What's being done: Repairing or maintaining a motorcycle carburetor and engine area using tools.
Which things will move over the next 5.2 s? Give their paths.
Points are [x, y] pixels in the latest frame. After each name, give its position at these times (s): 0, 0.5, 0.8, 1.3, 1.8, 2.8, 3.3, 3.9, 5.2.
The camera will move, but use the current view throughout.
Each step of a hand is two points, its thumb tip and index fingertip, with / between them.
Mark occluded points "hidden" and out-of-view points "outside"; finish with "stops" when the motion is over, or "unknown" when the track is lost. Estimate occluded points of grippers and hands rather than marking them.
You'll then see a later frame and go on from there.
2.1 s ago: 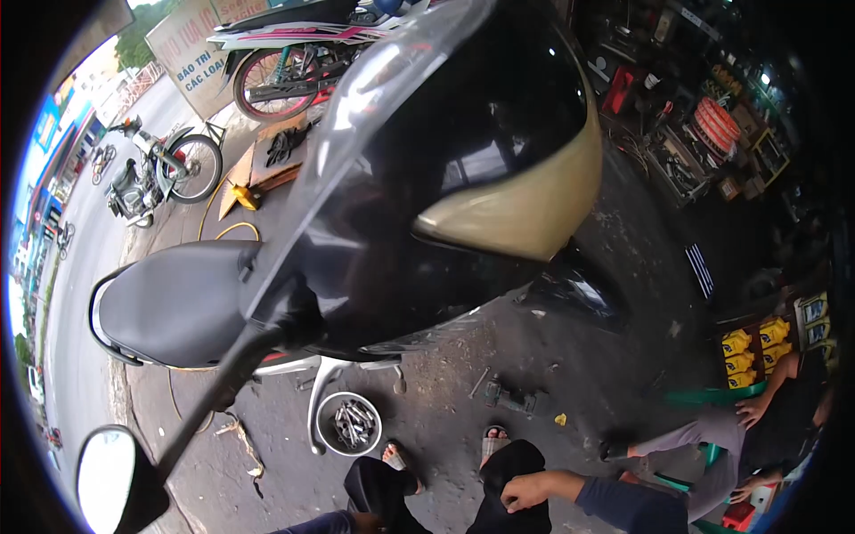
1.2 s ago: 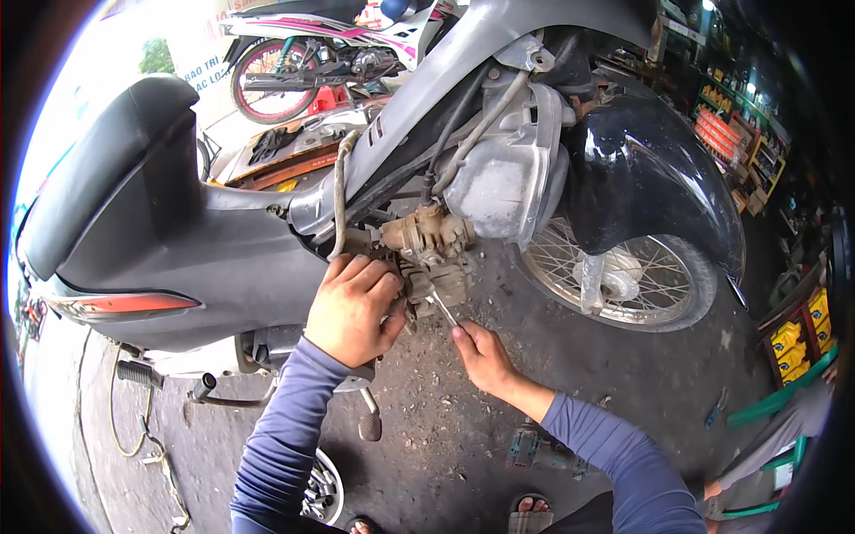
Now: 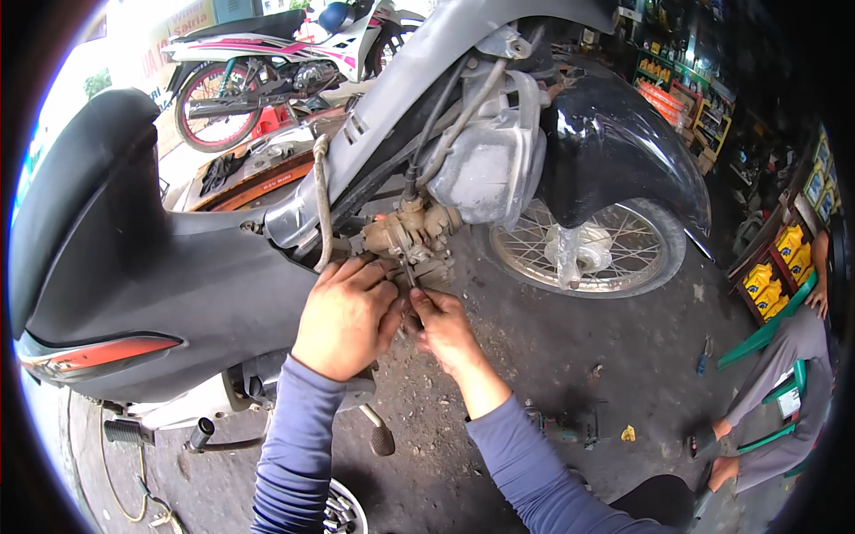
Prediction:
small silver wrench: [409, 274] [388, 293] [422, 274] [400, 300] [409, 275] [450, 352] [467, 383] stops
left hand: [396, 305]/[390, 293] [404, 291]/[393, 282] [401, 293]/[390, 286] [404, 296]/[390, 293] [378, 287]/[363, 283] [429, 277]/[404, 262] [423, 268]/[384, 259] [428, 266]/[401, 259] [434, 273]/[387, 261]
right hand: [420, 293]/[413, 311] [402, 312]/[394, 321] [452, 274]/[446, 291] [415, 309]/[406, 315] [453, 278]/[447, 290] [440, 275]/[430, 257] [417, 295]/[406, 257] [412, 305]/[405, 258] [410, 302]/[405, 257]

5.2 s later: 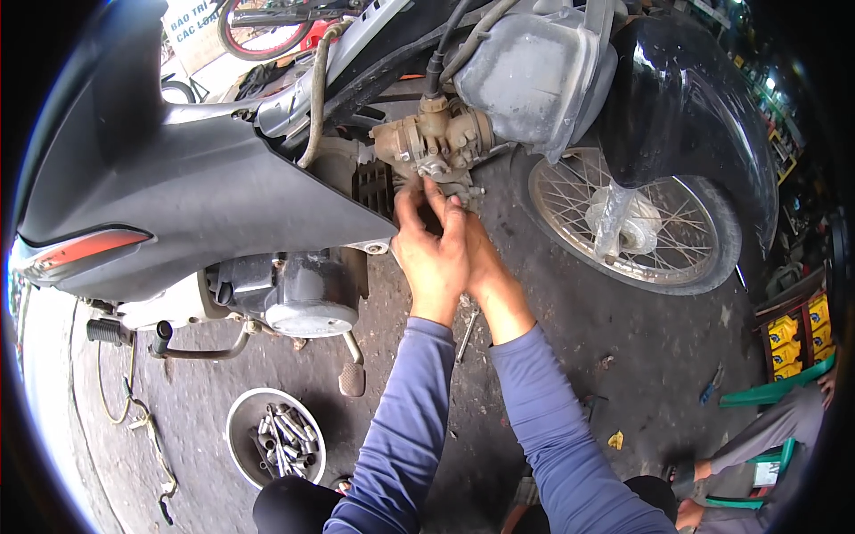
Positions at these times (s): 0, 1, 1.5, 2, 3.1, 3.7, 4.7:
left hand: [452, 199]/[400, 176] [459, 198]/[408, 173] [453, 193]/[415, 175] [466, 196]/[416, 175] [439, 216]/[388, 168] [451, 203]/[384, 172] [459, 200]/[409, 167]
right hand: [420, 229]/[426, 177] [424, 229]/[429, 172] [423, 229]/[428, 174] [431, 228]/[438, 177] [440, 222]/[417, 189] [433, 216]/[421, 169] [432, 217]/[429, 180]

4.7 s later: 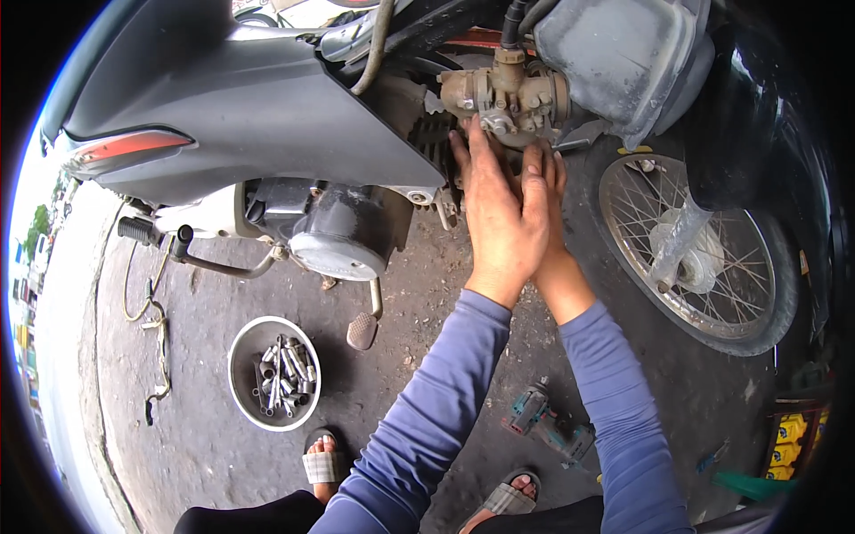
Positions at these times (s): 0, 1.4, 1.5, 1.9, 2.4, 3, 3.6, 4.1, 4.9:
left hand: [522, 171]/[475, 122] [524, 170]/[463, 125] [532, 174]/[485, 124] [517, 167]/[455, 126] [522, 171]/[463, 127] [518, 168]/[473, 127] [520, 172]/[461, 123] [513, 170]/[461, 129] [518, 175]/[470, 127]

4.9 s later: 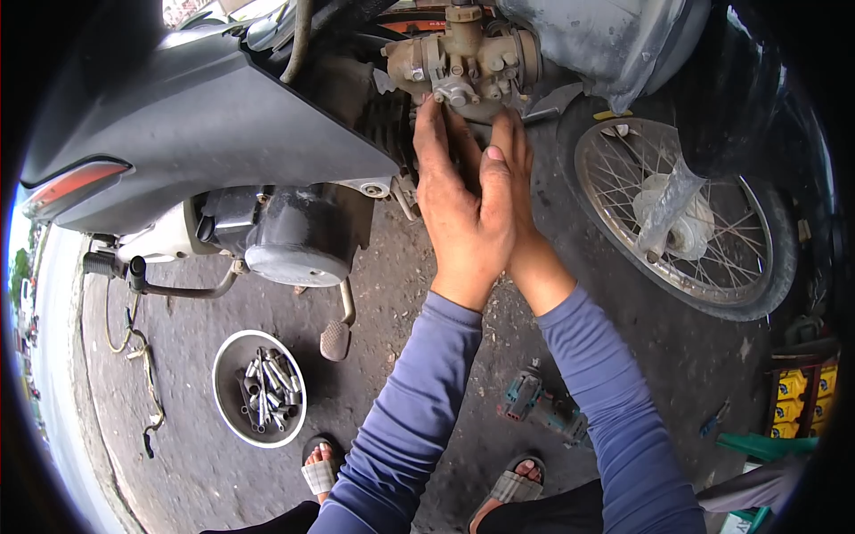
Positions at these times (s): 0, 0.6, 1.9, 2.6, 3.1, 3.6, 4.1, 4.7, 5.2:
teal cordless impact driver: [541, 406] [541, 406] [541, 406] [541, 406] [541, 406] [541, 406] [541, 406] [541, 406] [496, 417]
small bolt: hidden hidden hidden hidden hidden hidden [475, 162] [539, 289] hidden
left hand: [485, 151]/[425, 103] [480, 149]/[426, 101] [474, 149]/[413, 109] [456, 145]/[420, 100] [445, 132]/[413, 98] [448, 144]/[432, 115] [396, 416]/[416, 405] [301, 431]/[302, 423] [263, 396]/[252, 380]
right hand: [448, 165]/[451, 111] [446, 162]/[449, 114] [445, 163]/[446, 112] [443, 160]/[440, 110] [442, 160]/[443, 111] [462, 176]/[445, 131] [495, 181]/[486, 163] [537, 298]/[545, 289] [520, 440]/[533, 408]

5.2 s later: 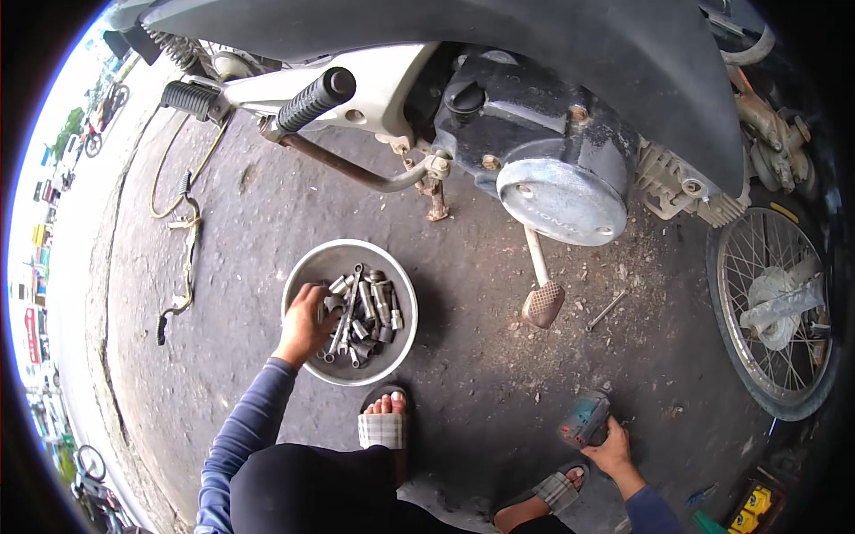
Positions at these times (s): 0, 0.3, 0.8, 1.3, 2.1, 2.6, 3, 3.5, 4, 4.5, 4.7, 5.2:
teal cordless impact driver: [586, 419] [546, 432] [542, 445] [557, 447] outside outside hidden hidden hidden [716, 7] outside [533, 47]
metal bowl of sockets: [350, 312] [350, 312] [350, 312] [343, 309] hidden hidden hidden [579, 122] stops
left hand: [347, 322]/[341, 299] [344, 337]/[346, 323] [392, 323]/[410, 307] [308, 353]/[316, 334] [555, 191]/[556, 180] [526, 435]/[495, 433] unknown
right hand: [582, 446]/[602, 419] [544, 457]/[559, 429] [515, 466]/[525, 445] [556, 449]/[541, 442] outside outside unknown

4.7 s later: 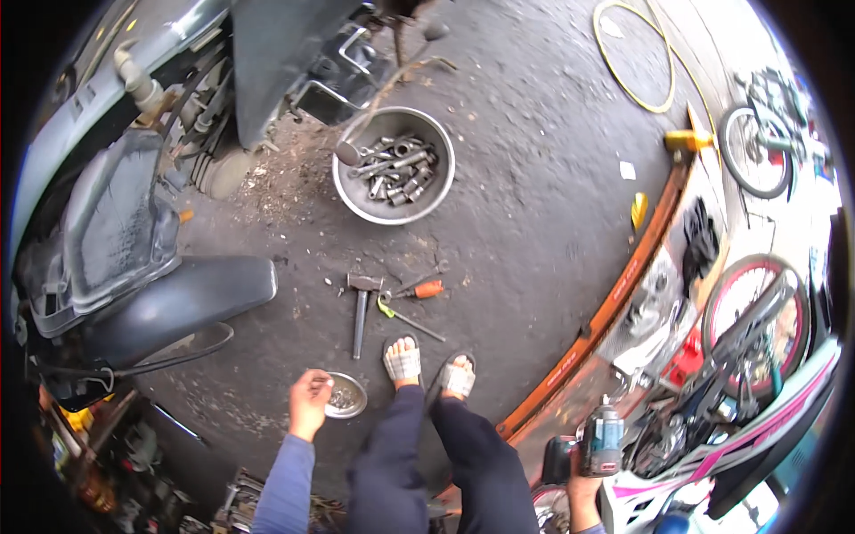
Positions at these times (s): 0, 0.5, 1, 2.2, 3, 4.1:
teal cordless impact driver: [596, 442] [525, 191] [503, 190] [503, 190] [503, 190] [514, 180]
metal-handled hammer: [361, 311] [365, 297] [385, 395] [380, 457] stops
shallow metal dish of bolts: [343, 395] [343, 395] [343, 395] [343, 395] [343, 395] [310, 356]
bunch of spanner, orange screwdriver and rod: [419, 291] [419, 291] [419, 291] [416, 332] [385, 442] [365, 432]
left hand: [332, 383]/[329, 378] [376, 314]/[362, 305] [403, 389]/[401, 388] [329, 344]/[324, 344] [401, 433]/[397, 439] [330, 374]/[337, 370]
right hand: [575, 449]/[591, 430] [536, 204]/[534, 178] [467, 264]/[450, 246] [406, 319]/[413, 319] [308, 339]/[301, 332] [540, 195]/[538, 168]

